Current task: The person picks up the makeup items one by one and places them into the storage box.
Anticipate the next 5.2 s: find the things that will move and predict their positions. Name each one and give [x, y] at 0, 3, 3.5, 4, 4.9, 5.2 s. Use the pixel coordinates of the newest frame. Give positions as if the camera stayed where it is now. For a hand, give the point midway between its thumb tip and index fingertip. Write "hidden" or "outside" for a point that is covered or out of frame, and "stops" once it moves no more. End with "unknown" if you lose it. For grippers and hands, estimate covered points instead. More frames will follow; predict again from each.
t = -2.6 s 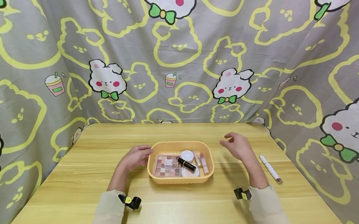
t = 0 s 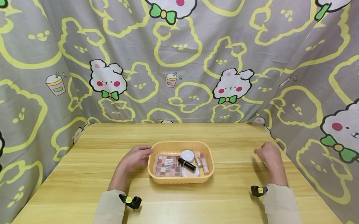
white makeup pen with brown tip: hidden [256, 163] hidden hidden [244, 151] [242, 153]
right hand: [262, 151] [258, 164] unknown

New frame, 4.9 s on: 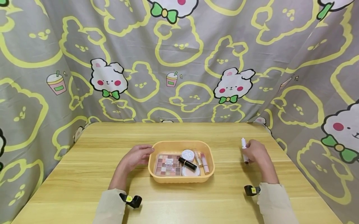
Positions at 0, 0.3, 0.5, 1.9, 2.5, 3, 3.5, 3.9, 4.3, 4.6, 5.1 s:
white makeup pen with brown tip: [245, 151] [243, 153] [241, 152] [229, 145] [222, 144] [210, 147] [203, 148] [193, 156] [187, 162] [186, 163] [186, 165]
right hand: [248, 152] [245, 154] [243, 154] [231, 146] [222, 145] [211, 148] [203, 151] [193, 159] [188, 164] [188, 168] [188, 169]

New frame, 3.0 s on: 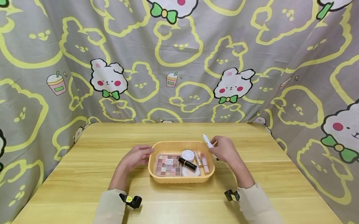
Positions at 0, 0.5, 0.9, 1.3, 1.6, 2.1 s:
white makeup pen with brown tip: [210, 147] [203, 148] [193, 156] [187, 162] [186, 164] [186, 166]
right hand: [211, 148] [203, 151] [193, 159] [188, 164] [188, 168] [188, 170]

